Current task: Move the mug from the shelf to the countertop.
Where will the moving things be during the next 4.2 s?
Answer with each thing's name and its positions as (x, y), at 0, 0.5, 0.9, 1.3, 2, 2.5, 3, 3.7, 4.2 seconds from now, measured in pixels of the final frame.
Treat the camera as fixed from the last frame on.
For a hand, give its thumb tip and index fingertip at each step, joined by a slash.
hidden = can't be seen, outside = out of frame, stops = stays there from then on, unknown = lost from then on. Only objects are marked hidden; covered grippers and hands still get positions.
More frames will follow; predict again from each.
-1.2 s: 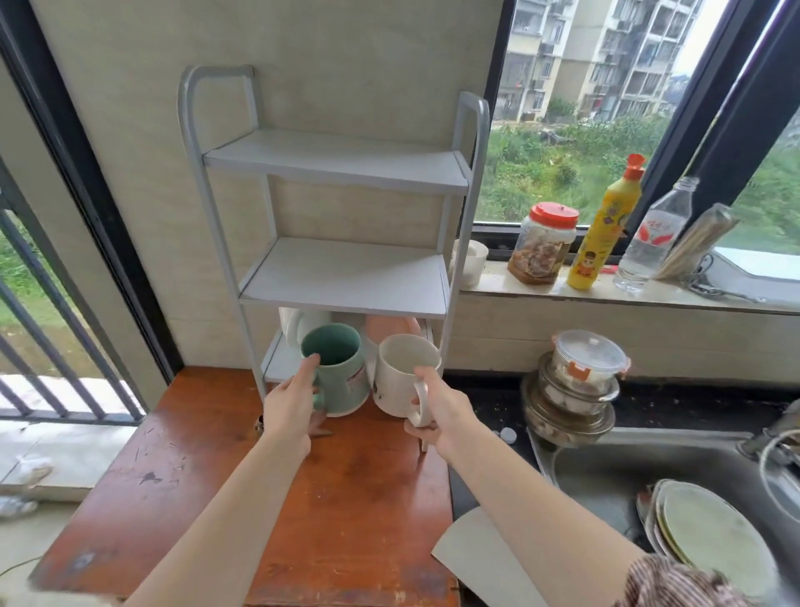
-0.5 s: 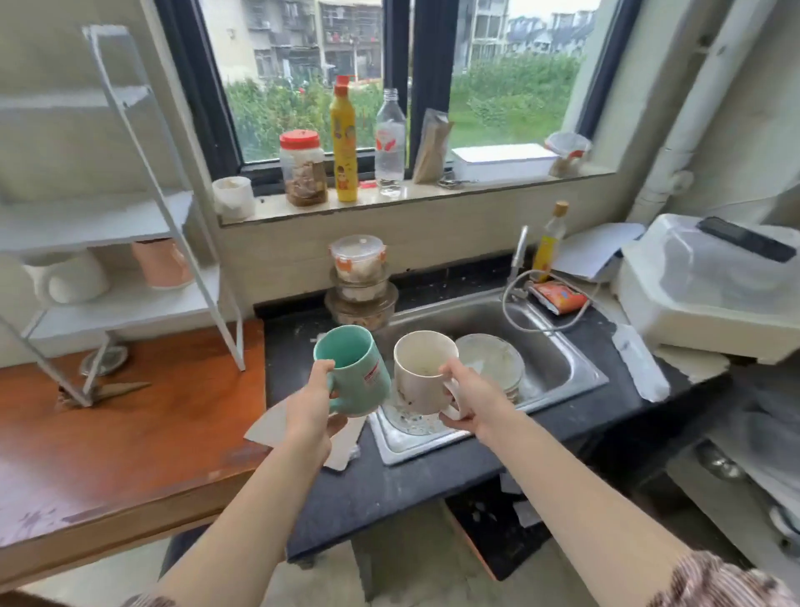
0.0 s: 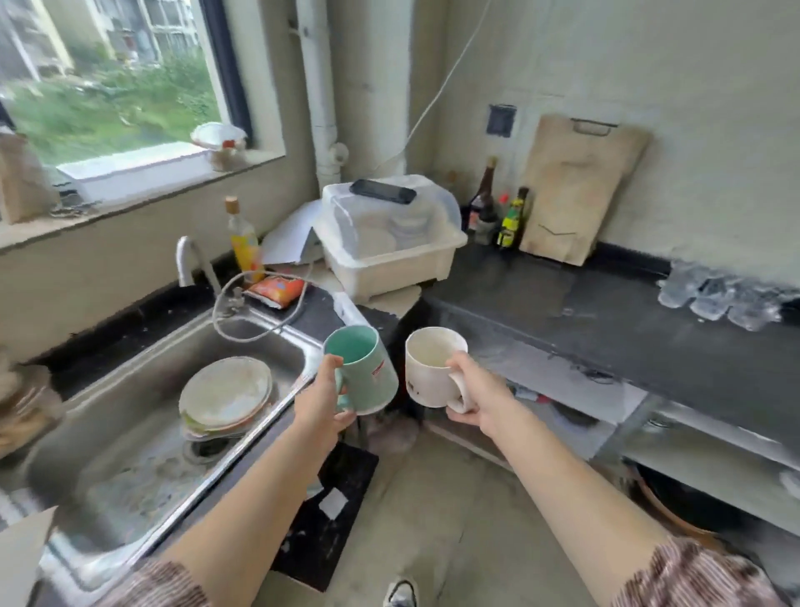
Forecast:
mint green mug: (361, 369) (557, 301) (642, 295) (691, 290) (696, 293) (696, 294) (703, 292) hidden hidden
white mug with printed pattern: (434, 367) (619, 309) (704, 312) (741, 312) (732, 317) (733, 319) (744, 307) hidden hidden
left hand: (343, 359)/(338, 370) (545, 297)/(534, 313) (630, 292)/(618, 307) (676, 296)/(669, 306) (675, 306)/(677, 318) (679, 306)/(678, 319) (620, 277)/(615, 285) (389, 403)/(366, 403) outside
right hand: (444, 360)/(451, 370) (627, 316)/(623, 332) (709, 317)/(702, 331) (743, 317)/(736, 331) (732, 329)/(726, 340) (731, 328)/(733, 346) (657, 291)/(665, 278) (433, 390)/(416, 357) outside/(10, 554)

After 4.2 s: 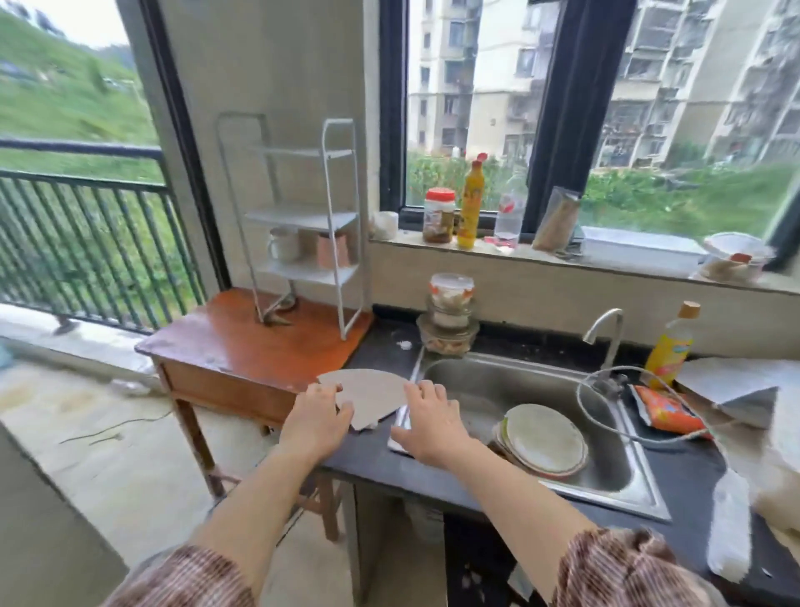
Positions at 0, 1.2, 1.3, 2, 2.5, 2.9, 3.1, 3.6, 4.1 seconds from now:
plain white mug: (284, 244) (284, 244) (284, 244) (275, 249) (273, 254) (274, 269) (292, 285) (411, 398) outside
salmon pink mug: (332, 250) (332, 250) (332, 250) (316, 260) (315, 266) (314, 280) (341, 302) (463, 449) outside
left hand: (346, 401)/(337, 389) (275, 249)/(267, 244) (276, 247)/(272, 247) (271, 237)/(276, 260) (268, 246)/(267, 263) (267, 264)/(268, 275) (284, 282)/(284, 295) (401, 390)/(395, 406) outside
right hand: (392, 423)/(407, 385) (307, 262)/(332, 243) (313, 264)/(335, 249) (317, 248)/(312, 264) (308, 253)/(315, 274) (316, 267)/(319, 279) (342, 288)/(349, 305) (472, 441)/(473, 461) outside

